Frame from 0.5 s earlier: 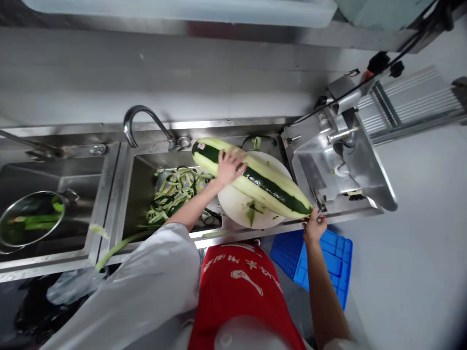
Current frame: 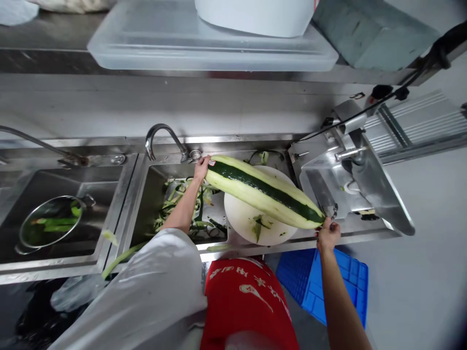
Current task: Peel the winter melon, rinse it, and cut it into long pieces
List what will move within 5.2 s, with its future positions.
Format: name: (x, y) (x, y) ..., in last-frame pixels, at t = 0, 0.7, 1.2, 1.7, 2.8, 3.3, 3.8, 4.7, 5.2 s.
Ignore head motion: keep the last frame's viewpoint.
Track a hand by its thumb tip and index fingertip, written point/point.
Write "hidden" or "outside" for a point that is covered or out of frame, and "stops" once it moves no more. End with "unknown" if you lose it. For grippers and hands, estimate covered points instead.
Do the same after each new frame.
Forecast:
winter melon: (263, 192) (258, 193) (259, 192) (260, 191) hidden (254, 191) (265, 201) (259, 192) (255, 196)
metal vegetable peeler: (333, 214) (220, 176) (221, 178) (263, 187) (344, 220) (343, 237) (227, 170) (256, 189) (287, 227)
left hand: (209, 156)/(211, 160) (200, 169)/(203, 171) (204, 168)/(204, 171) (212, 167)/(200, 167) unknown
right hand: (328, 213)/(328, 222) (227, 179)/(234, 177) (235, 179)/(238, 178) (278, 190)/(274, 190) (360, 228)/(358, 227) (355, 248)/(353, 249) (238, 178)/(237, 175) (273, 207)/(264, 192) (311, 246)/(297, 231)

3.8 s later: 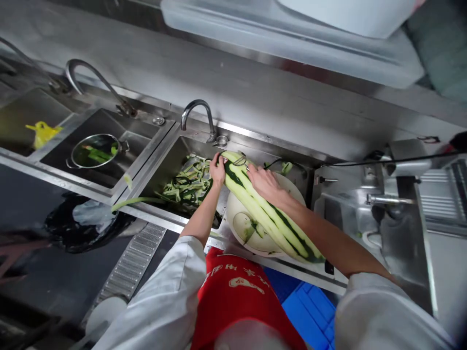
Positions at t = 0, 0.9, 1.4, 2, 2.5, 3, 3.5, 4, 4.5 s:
winter melon: (269, 209) (266, 199) (260, 200) (257, 204) (271, 194) (268, 194) (270, 196) (281, 207) (274, 205)
metal vegetable peeler: (243, 163) (264, 193) (278, 243) (262, 248) (307, 235) (296, 255) (291, 275) (325, 287) (324, 279)
long strip of melon peel: hidden hidden hidden hidden hidden hidden (281, 179) (273, 180) (202, 182)
left hand: (221, 155)/(221, 152) (241, 149)/(234, 146) (235, 146)/(231, 145) (250, 187)/(231, 176) (290, 185)/(289, 177) (287, 178)/(279, 172) (292, 177)/(276, 174) (273, 177)/(275, 167) (205, 165)/(196, 149)
right hand: (251, 175)/(251, 172) (273, 218)/(270, 200) (295, 275)/(287, 253) (279, 278)/(270, 255) (314, 256)/(316, 239) (302, 278)/(302, 261) (300, 301)/(299, 285) (320, 286)/(309, 280) (315, 273)/(306, 268)

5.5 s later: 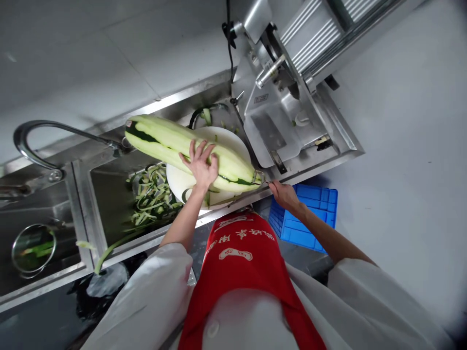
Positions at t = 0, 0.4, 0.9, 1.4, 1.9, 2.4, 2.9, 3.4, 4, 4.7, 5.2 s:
winter melon: (193, 153) (194, 155) (195, 153) (194, 148) (195, 145) (198, 141) (197, 143) (197, 142) (202, 144) stops
metal vegetable peeler: (263, 180) (271, 183) (278, 190) (241, 163) (265, 168) (250, 150) (269, 165) (279, 176) (173, 151) (151, 169) (234, 157)
left hand: (213, 153)/(216, 146) (211, 154)/(214, 146) (212, 152)/(215, 146) (219, 139)/(222, 136) (222, 135)/(226, 133) (224, 130)/(229, 131) (223, 133)/(227, 132) (219, 134)/(225, 132) (163, 161)/(179, 161) (159, 172)/(170, 179) (225, 154)/(218, 158)
right hand: (271, 185)/(272, 187) (278, 189)/(280, 194) (287, 195)/(290, 200) (252, 173)/(261, 173) (274, 178)/(277, 179) (263, 156)/(265, 161) (275, 171)/(278, 174) (287, 182)/(288, 187) (193, 163)/(197, 164) (171, 186)/(163, 181) (259, 161)/(264, 155)

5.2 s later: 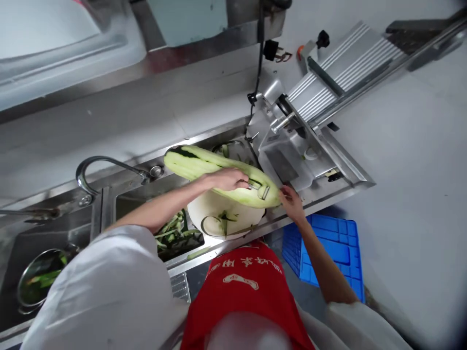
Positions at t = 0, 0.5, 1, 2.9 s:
metal vegetable peeler: (258, 189) (257, 182) (251, 177) (218, 168)
left hand: (250, 186)/(243, 189) (246, 177)/(240, 180) (236, 170)/(228, 174) (207, 164)/(200, 168)
right hand: (278, 192)/(280, 186) (258, 206)/(270, 180) (259, 206)/(271, 180) (256, 201)/(267, 175)

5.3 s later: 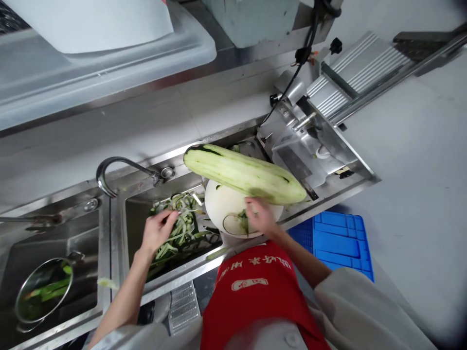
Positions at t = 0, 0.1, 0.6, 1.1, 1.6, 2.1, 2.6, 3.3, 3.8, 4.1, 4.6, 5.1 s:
winter melon: (244, 174) (244, 174) (247, 173) (250, 173) (251, 174) (252, 174) (252, 174) (253, 175) (257, 175) (249, 174) (249, 175) (253, 175)
metal vegetable peeler: (190, 205) (212, 196) (284, 180) (270, 170) (281, 177) (250, 169) (283, 183) (209, 160) (199, 165) (221, 154) (199, 164) (219, 153)
left hand: (178, 210)/(175, 221) (199, 202)/(194, 212) (279, 175)/(262, 178) (266, 162)/(249, 168) (278, 171)/(257, 172) (246, 165)/(230, 170) (279, 178)/(257, 180) (201, 161)/(190, 170) (191, 170)/(182, 184) (211, 157)/(198, 168) (190, 169)/(181, 180) (209, 148)/(200, 161)
right hand: (247, 207)/(242, 201) (277, 198)/(274, 190) (283, 201)/(290, 179) (284, 200)/(290, 179) (283, 203)/(290, 181) (283, 202)/(290, 181) (282, 203)/(290, 181) (283, 197)/(290, 178) (255, 202)/(243, 203) (268, 189)/(266, 182) (258, 190)/(258, 179) (264, 173)/(264, 164)

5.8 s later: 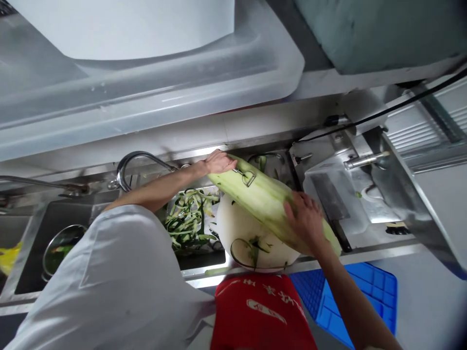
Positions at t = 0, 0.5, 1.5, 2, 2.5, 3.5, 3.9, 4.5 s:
winter melon: (274, 204) (269, 205) (259, 229) (251, 228) (250, 218) (252, 228) (250, 214) (288, 221)
metal vegetable peeler: (245, 176) (236, 171) (192, 197) (192, 202) (174, 208) (200, 238) (226, 248) (333, 250)
left hand: (236, 163)/(224, 171) (227, 158)/(215, 166) (175, 190)/(174, 195) (178, 193)/(180, 199) (170, 210)/(174, 221) (204, 245)/(207, 253) (232, 256)/(239, 260) (328, 284)/(328, 274)
right hand: (285, 206)/(290, 195) (279, 207)/(287, 193) (260, 245)/(266, 230) (259, 247)/(264, 228) (276, 234)/(273, 212) (255, 233)/(284, 216) (249, 219)/(264, 191) (326, 271)/(309, 260)

